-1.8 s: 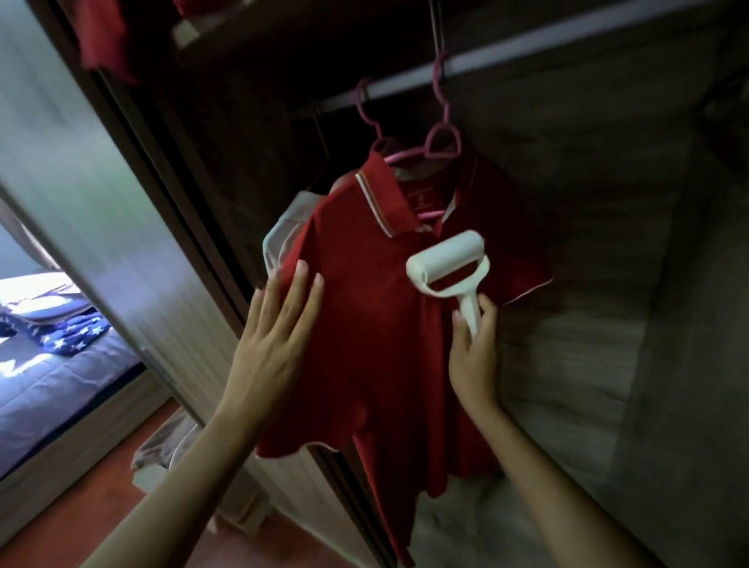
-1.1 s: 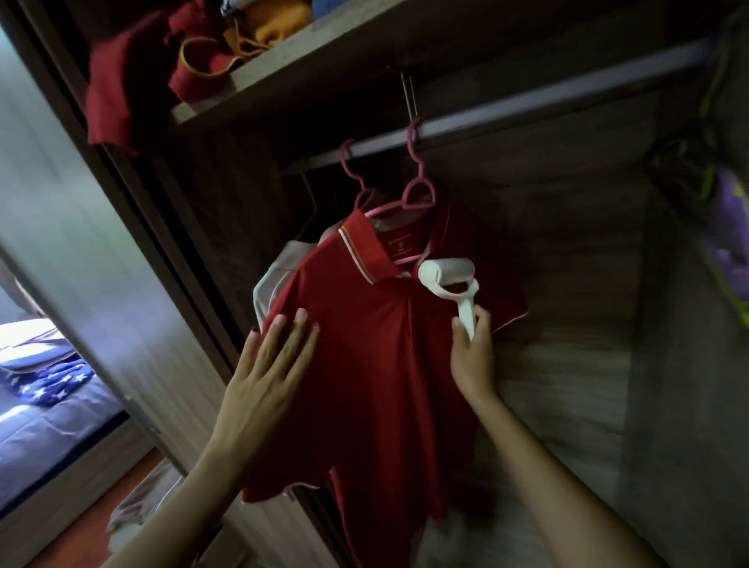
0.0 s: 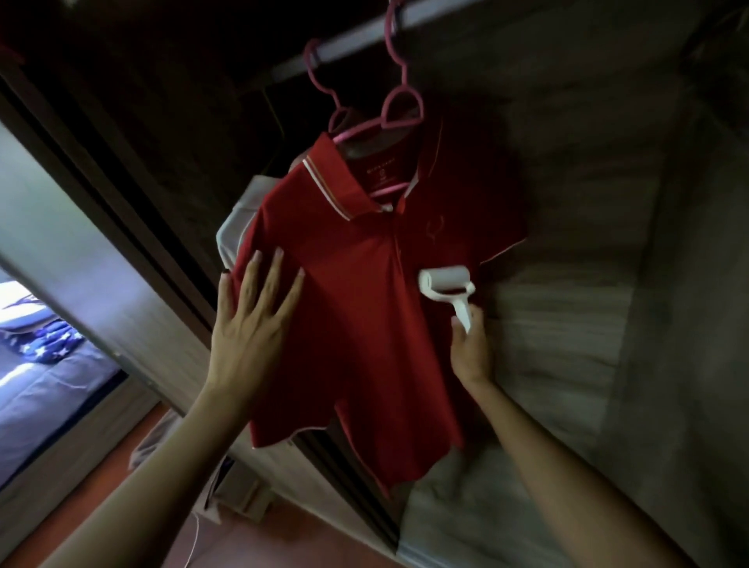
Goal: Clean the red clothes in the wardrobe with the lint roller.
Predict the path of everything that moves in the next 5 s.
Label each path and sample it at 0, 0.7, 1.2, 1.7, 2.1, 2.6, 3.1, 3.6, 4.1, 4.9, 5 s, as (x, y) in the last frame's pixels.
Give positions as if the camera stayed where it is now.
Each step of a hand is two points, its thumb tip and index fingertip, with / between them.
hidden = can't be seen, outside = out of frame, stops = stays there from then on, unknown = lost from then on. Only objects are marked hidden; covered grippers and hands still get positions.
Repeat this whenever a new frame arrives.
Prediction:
white lint roller: (447, 286) (487, 203) (474, 250) (469, 346) (471, 355) (406, 330) (418, 363) (431, 388) (427, 404) (435, 317) (439, 297)
red polo shirt on pink hanger: (369, 299) (381, 291) (385, 290) (393, 282) (395, 276) (401, 278) (410, 284) (409, 295) (405, 296) (384, 300) (377, 305)
left hand: (278, 324)/(294, 265) (292, 332)/(300, 265) (297, 322)/(304, 262) (301, 325)/(309, 265) (305, 320)/(315, 266) (320, 329)/(326, 273) (326, 335)/(335, 286) (319, 346)/(324, 300) (314, 352)/(320, 303) (309, 348)/(330, 307) (311, 348)/(335, 307)
right hand: (457, 319)/(464, 305) (486, 243)/(501, 232) (476, 286)/(485, 276) (477, 373)/(485, 361) (478, 378)/(485, 367) (426, 367)/(433, 349) (437, 400)/(443, 381) (447, 429)/(454, 408) (446, 430)/(448, 417) (459, 347)/(461, 340) (458, 332)/(460, 334)

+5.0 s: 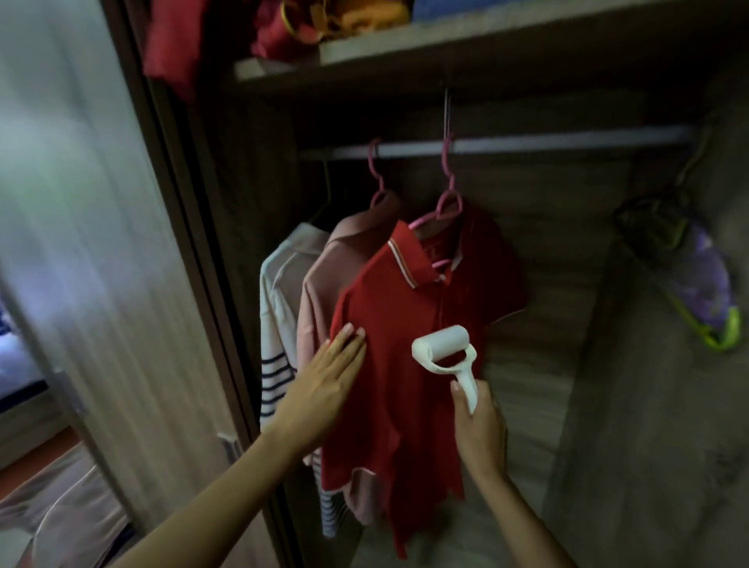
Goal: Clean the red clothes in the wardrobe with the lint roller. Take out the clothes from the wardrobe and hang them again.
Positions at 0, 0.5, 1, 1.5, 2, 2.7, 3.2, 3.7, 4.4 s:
white lint roller: (445, 351) (462, 338) (507, 402) outside hidden hidden hidden hidden hidden
red polo shirt on pink hanger: (407, 345) (445, 354) (447, 293) stops
left hand: (337, 377)/(360, 344) (360, 362)/(385, 321) (384, 375)/(405, 346) (552, 541)/(573, 496) unknown
right hand: (457, 385)/(456, 387) (465, 381)/(468, 389) (503, 445)/(507, 482) outside unknown

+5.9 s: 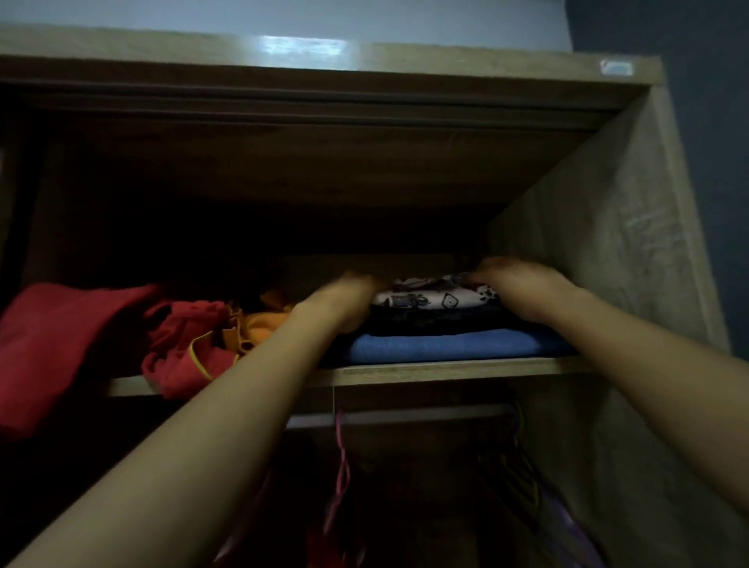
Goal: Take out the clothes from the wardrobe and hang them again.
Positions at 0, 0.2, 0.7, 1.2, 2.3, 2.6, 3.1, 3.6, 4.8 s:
black-and-white patterned cloth: (435, 297) (440, 311) (429, 324) (432, 324) (466, 335) stops
orange T-shirt: (260, 328) (260, 328) (260, 328) (260, 328) (282, 233) (287, 188) (344, 462) outside hidden
crumpled red garment with yellow trim: (111, 340) (111, 340) (111, 340) (111, 340) (110, 336) (73, 364) stops
left hand: (376, 302)/(379, 298) (374, 319)/(372, 323) (388, 332)/(382, 345) (388, 308)/(376, 306) (205, 353)/(196, 332) (247, 236)/(242, 214) (392, 480)/(359, 401) outside outside
right hand: (482, 292)/(457, 276) (497, 319)/(475, 317) (464, 312)/(470, 335) (464, 307)/(467, 317) (292, 237)/(311, 206) (311, 205)/(346, 184) (384, 461)/(350, 419) outside outside

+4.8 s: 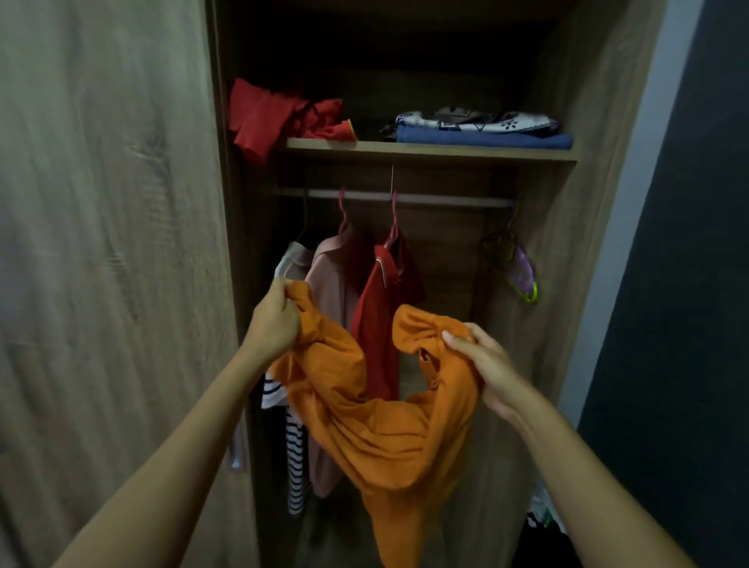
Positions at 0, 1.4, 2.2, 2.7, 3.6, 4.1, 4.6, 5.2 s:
orange T-shirt: (380, 422) (354, 416) (384, 407) (353, 417) (381, 431) (355, 417) (352, 397) (421, 328)
left hand: (288, 298)/(301, 293) (354, 237)/(372, 227) (369, 370)/(367, 387) (345, 328)/(351, 331) (374, 343)/(355, 308) (368, 324)/(360, 316) (330, 293)/(345, 303) (417, 247)/(424, 247)
right hand: (441, 335)/(439, 331) (379, 355)/(373, 362) (395, 335)/(408, 323) (397, 428)/(406, 405) (383, 292)/(372, 296) (395, 288)/(372, 305) (395, 315)/(400, 306) (475, 255)/(482, 251)

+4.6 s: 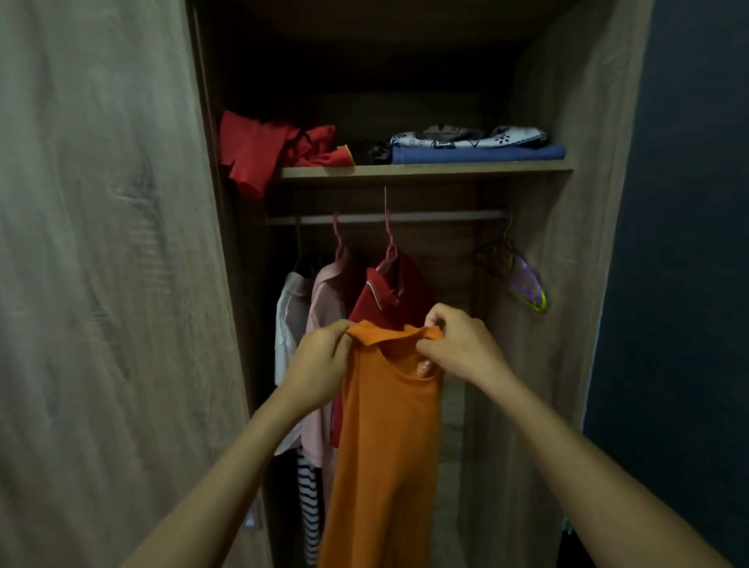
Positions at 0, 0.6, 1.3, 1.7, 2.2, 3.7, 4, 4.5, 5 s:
orange T-shirt: (386, 439) (444, 351) (440, 308) (424, 296) (404, 311) (377, 357) (369, 350) (370, 351) (386, 332)
purple plastic hanger: (521, 276) (521, 276) (499, 285) (489, 278) (456, 292) (444, 227) (447, 216) (400, 291) (430, 281)
left hand: (349, 328)/(365, 337) (429, 269)/(435, 268) (420, 240)/(426, 239) (412, 239)/(418, 236) (392, 239)/(399, 239) (372, 279)/(372, 287) (367, 282)/(372, 289) (330, 254)/(341, 258) (335, 250)/(343, 252)
right hand: (420, 344)/(423, 334) (484, 270)/(489, 265) (494, 255)/(499, 245) (473, 248)/(476, 252) (433, 272)/(410, 274) (434, 243)/(434, 248) (446, 238)/(441, 242) (422, 285)/(415, 301) (445, 264)/(441, 280)

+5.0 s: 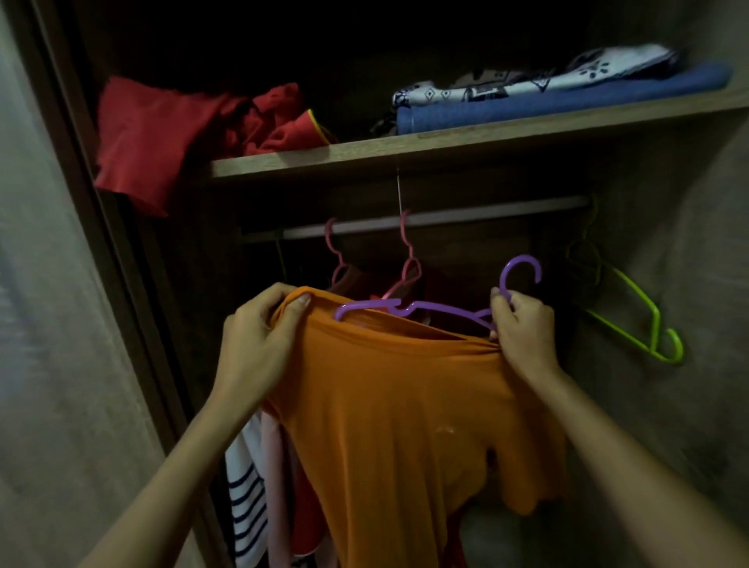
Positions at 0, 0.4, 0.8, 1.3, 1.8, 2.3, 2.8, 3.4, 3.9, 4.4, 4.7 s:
orange T-shirt: (404, 422) (415, 436) (418, 449) (441, 441) (423, 435) (461, 437) (492, 403) (475, 390) (457, 361) (432, 323) (432, 323)
purple plastic hanger: (474, 316) (446, 333) (420, 324) (464, 298) (427, 304) (488, 284) (462, 243) (450, 240) hidden hidden hidden
crumpled red garment with yellow trim: (197, 131) (197, 131) (197, 131) (197, 131) (197, 131) (197, 131) (197, 131) (197, 131) (197, 131) (218, 123) (228, 121)
left hand: (307, 294)/(320, 297) (362, 290)/(360, 302) (388, 307)/(377, 326) (386, 343)/(374, 360) (411, 329)/(402, 353) (481, 361)/(493, 339) (409, 316)/(409, 270) (389, 348)/(396, 281) (369, 273)/(361, 215) (254, 130)/(217, 88) (251, 143)/(230, 104)
right hand: (496, 292)/(491, 318) (442, 311)/(451, 337) (419, 307)/(427, 328) (468, 261)/(469, 290) (451, 289)/(469, 272) (475, 308)/(473, 288) (457, 267)/(447, 265) (445, 290)/(438, 290) (402, 261)/(415, 195) (242, 145)/(253, 106) (242, 142)/(257, 104)

